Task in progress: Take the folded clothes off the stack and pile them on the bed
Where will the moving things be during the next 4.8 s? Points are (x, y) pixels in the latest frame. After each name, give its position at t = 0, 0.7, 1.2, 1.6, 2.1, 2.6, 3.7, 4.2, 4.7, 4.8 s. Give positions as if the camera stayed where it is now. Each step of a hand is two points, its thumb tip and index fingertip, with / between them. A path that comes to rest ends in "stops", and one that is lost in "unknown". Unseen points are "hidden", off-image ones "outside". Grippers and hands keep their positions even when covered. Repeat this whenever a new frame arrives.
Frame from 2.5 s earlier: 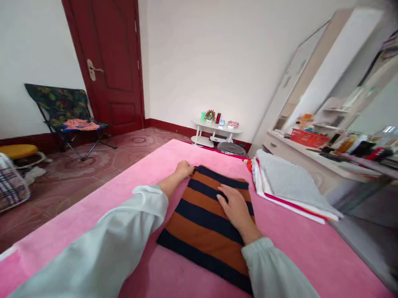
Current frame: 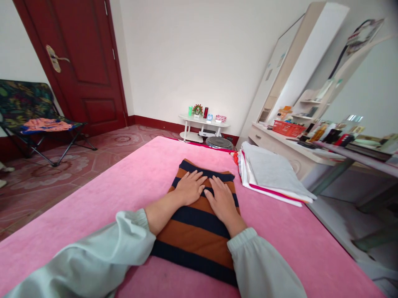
navy and orange striped sweater: (199, 214) (195, 213) (199, 227) (199, 227) (199, 227) (206, 235) (194, 204) (164, 178) (199, 234) (201, 227)
left hand: (205, 186)/(208, 178) (193, 173)/(190, 163) (174, 186)/(174, 175) (157, 206)/(159, 200) (192, 248)/(195, 216) (193, 261)/(195, 216) (163, 226)/(159, 212) (138, 181)/(142, 183) outside (243, 279)/(247, 269)
right hand: (207, 190)/(209, 179) (216, 179)/(225, 171) (225, 195)/(235, 186) (237, 232)/(239, 218) outside outside unknown

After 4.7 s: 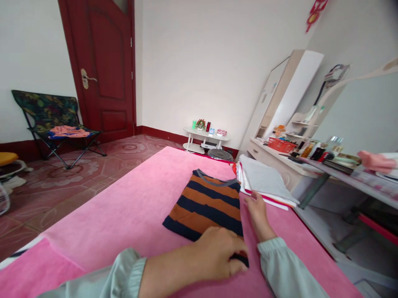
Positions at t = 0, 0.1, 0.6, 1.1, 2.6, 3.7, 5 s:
navy and orange striped sweater: (208, 209) (209, 205) (209, 205) (203, 208) (208, 211) (211, 211) (222, 206)
left hand: (248, 267)/(252, 256) (235, 238)/(238, 235) (200, 199)/(206, 191) (199, 201)/(205, 191) (183, 221)/(197, 203) (189, 204)/(187, 190) (229, 237)/(234, 228)
right hand: (244, 194)/(245, 188) (243, 195)/(242, 189) (222, 198)/(223, 189) (233, 252)/(221, 253) (221, 229)/(212, 219) (235, 213)/(237, 206) (227, 202)/(227, 190)

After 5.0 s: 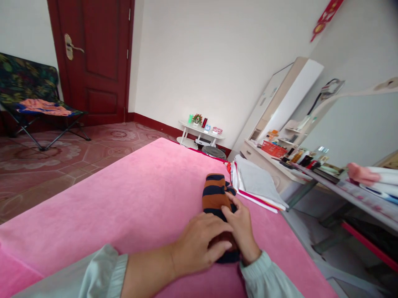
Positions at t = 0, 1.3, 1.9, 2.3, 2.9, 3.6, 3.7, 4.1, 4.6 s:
navy and orange striped sweater: (218, 207) (261, 179) stops
right hand: (225, 203)/(224, 191) (282, 188)/(287, 189) (249, 192)/(246, 183) (251, 191)/(248, 183) (230, 195)/(234, 184) (222, 202)/(225, 194) stops

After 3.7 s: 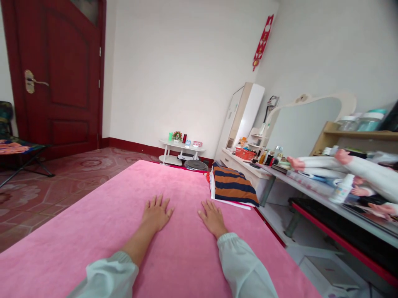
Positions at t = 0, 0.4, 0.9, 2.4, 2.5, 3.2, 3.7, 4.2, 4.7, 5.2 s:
right hand: (199, 210)/(203, 202) (201, 211)/(203, 203) (202, 211)/(203, 203) (188, 210)/(186, 205) (192, 207)/(188, 204) (197, 204)/(191, 204) (205, 198)/(194, 201) stops

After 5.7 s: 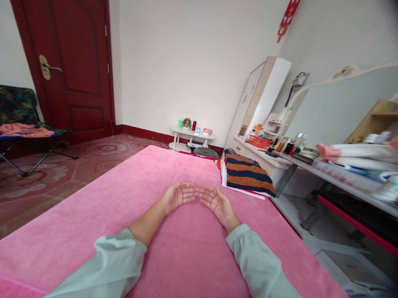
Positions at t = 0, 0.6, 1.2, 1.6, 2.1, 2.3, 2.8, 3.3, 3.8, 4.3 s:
left hand: (186, 185)/(193, 186) (187, 186)/(198, 189) (188, 186)/(197, 187) (189, 186)/(193, 190) (199, 197)/(197, 199) (200, 198)/(197, 200) (198, 199)/(197, 201) (193, 199)/(197, 187) (195, 194)/(194, 173) (193, 196)/(194, 180)
right hand: (215, 186)/(205, 188) (215, 187)/(203, 191) (214, 187)/(202, 191) (206, 198)/(205, 197) (201, 197)/(201, 201) (201, 197)/(201, 201) (201, 197)/(201, 201) (204, 194)/(204, 187) (200, 195)/(205, 176) (202, 196)/(208, 179)

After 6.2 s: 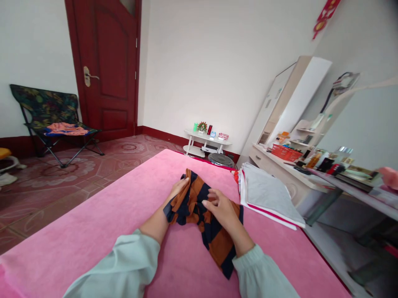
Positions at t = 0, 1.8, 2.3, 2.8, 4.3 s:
navy and orange striped sweater: (204, 214) (206, 211) (210, 212) (210, 205) (217, 241)
left hand: (192, 175)/(195, 180) (166, 169)/(167, 162) (184, 208)/(183, 199) (190, 180)/(190, 174) (124, 231)/(131, 225)

